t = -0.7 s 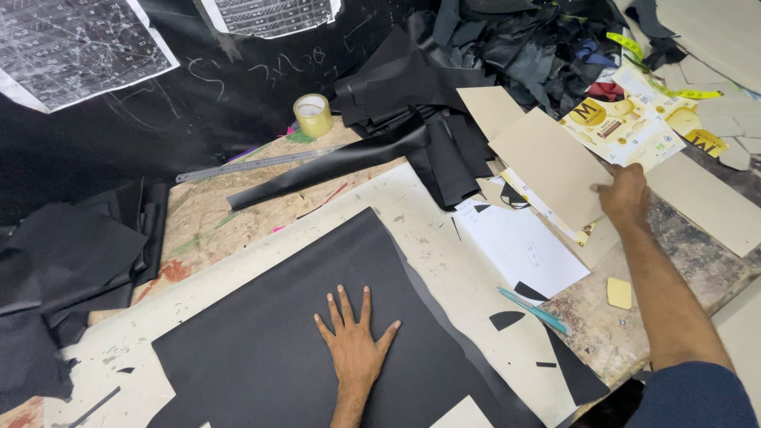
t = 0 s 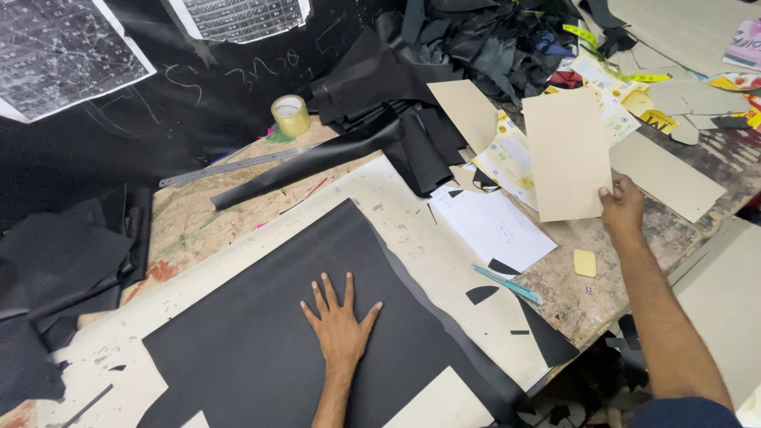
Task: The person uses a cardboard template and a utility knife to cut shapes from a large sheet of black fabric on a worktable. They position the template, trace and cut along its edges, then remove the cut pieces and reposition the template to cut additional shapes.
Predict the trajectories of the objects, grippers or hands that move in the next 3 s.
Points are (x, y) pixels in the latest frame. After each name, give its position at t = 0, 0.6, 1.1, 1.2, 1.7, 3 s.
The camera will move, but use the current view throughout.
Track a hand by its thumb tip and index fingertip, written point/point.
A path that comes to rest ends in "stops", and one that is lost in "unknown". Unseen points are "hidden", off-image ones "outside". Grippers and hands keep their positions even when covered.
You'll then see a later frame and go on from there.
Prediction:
plain beige rectangular cardboard template: (567, 155) (599, 181) (618, 176) stops
yellow and white printed cardboard template: (509, 162) (509, 162) (509, 162) (509, 162) (509, 162) (511, 179)
right hand: (599, 184)/(603, 171) (570, 213)/(581, 200) (536, 217)/(585, 180) (538, 222)/(585, 186) (522, 218)/(551, 201) (525, 226)/(522, 203)

